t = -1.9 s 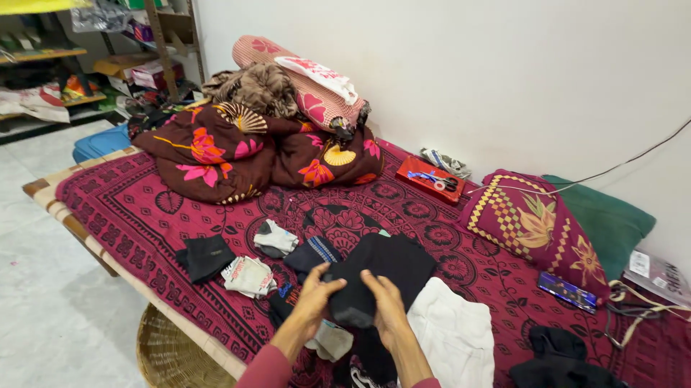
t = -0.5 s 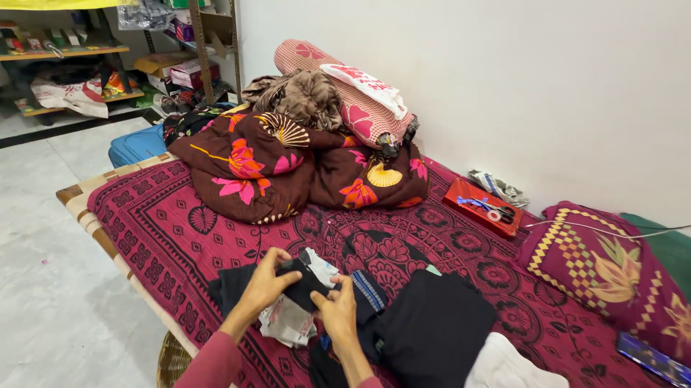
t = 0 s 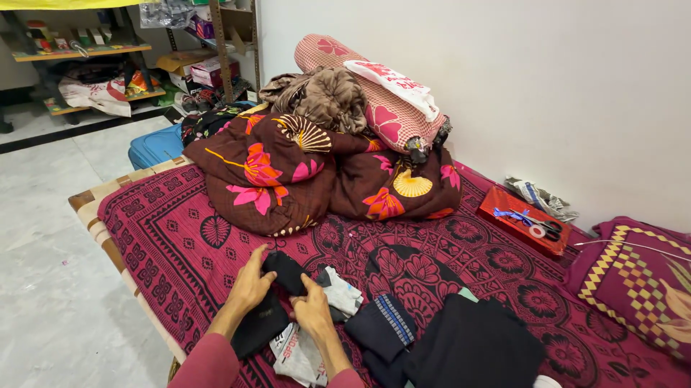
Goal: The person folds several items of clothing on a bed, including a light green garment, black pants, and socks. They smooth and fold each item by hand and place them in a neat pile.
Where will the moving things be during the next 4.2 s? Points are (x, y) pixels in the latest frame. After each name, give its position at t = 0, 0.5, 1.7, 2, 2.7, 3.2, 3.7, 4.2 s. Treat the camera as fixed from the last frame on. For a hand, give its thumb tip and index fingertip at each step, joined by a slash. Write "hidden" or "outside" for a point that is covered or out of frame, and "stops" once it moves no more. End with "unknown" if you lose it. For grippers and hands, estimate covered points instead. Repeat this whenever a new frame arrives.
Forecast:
left hand: (274, 274)/(264, 246) (270, 297)/(280, 274) outside outside outside outside outside outside
right hand: (295, 301)/(305, 276) (297, 321)/(300, 285) outside outside outside outside outside unknown

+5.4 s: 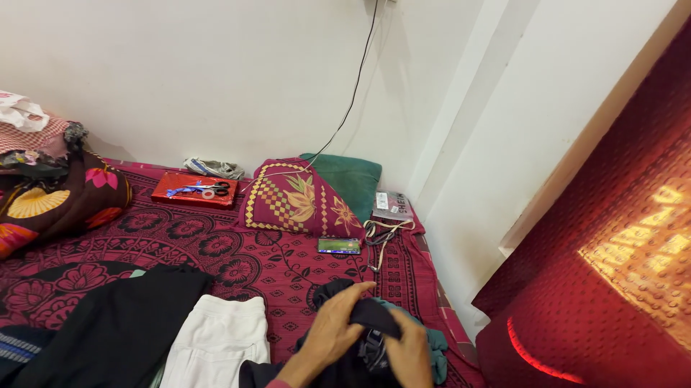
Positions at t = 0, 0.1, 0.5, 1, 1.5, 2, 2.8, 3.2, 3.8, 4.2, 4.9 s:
black pants: (365, 345) (375, 342) (363, 325) (338, 357) (327, 321) (268, 293) (211, 346) (180, 188) (179, 337) (163, 301) (177, 341)
left hand: (362, 322)/(370, 284) (365, 335)/(359, 292) (313, 258)/(321, 245) (279, 309)/(282, 261) (279, 238)/(285, 223) (173, 185)/(175, 160) (111, 328)/(120, 310) (41, 155)/(44, 133) (46, 336)/(37, 319) (43, 300)/(38, 279) outside
right hand: (386, 333)/(383, 307) (406, 320)/(395, 287) (431, 301)/(432, 287) (391, 298)/(384, 278) (398, 242)/(393, 218) (344, 256)/(330, 233) outside/(278, 361) (315, 219)/(313, 207) outside/(252, 383) (287, 334)/(271, 314) outside

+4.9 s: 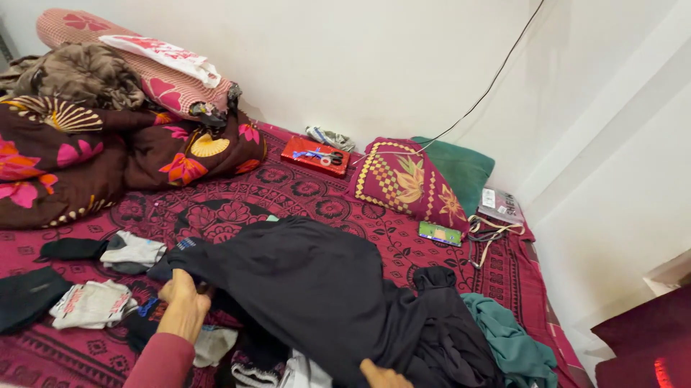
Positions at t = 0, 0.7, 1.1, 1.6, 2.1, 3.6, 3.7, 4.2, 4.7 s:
black pants: (308, 289) (293, 287) (298, 303) (308, 302) (306, 308) (316, 299) (311, 306) (340, 289) (360, 286)
left hand: (179, 255)/(184, 262) (172, 268)/(157, 266) (164, 264)/(143, 257) (257, 360)/(249, 317) (202, 320)/(213, 298) (94, 251)/(108, 239) (117, 243)/(136, 238) (220, 195)/(221, 186) (259, 215)/(260, 219)
right hand: outside/(354, 380) (407, 377)/(370, 348) outside outside/(371, 383) outside/(382, 381) outside outside (426, 331)/(431, 319) (303, 298)/(317, 273)

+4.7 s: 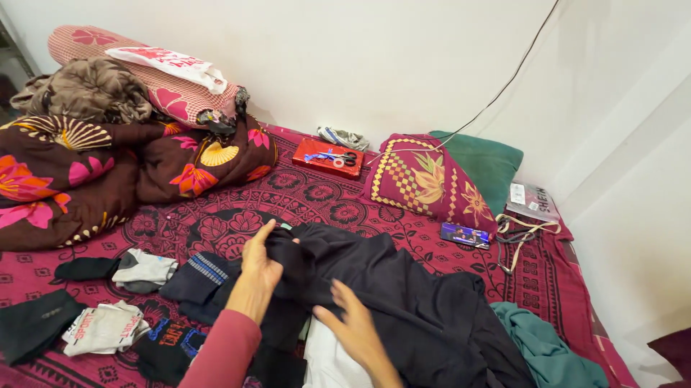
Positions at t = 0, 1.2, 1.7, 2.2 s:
black pants: (383, 296) (346, 270) (367, 279) (363, 289)
left hand: (272, 223)/(273, 227) (230, 246)/(233, 244) (301, 252)/(302, 266) (271, 254)/(280, 255)
right hand: (321, 312)/(336, 283) (410, 205)/(404, 201) (375, 211)/(373, 201) (430, 360)/(429, 338)

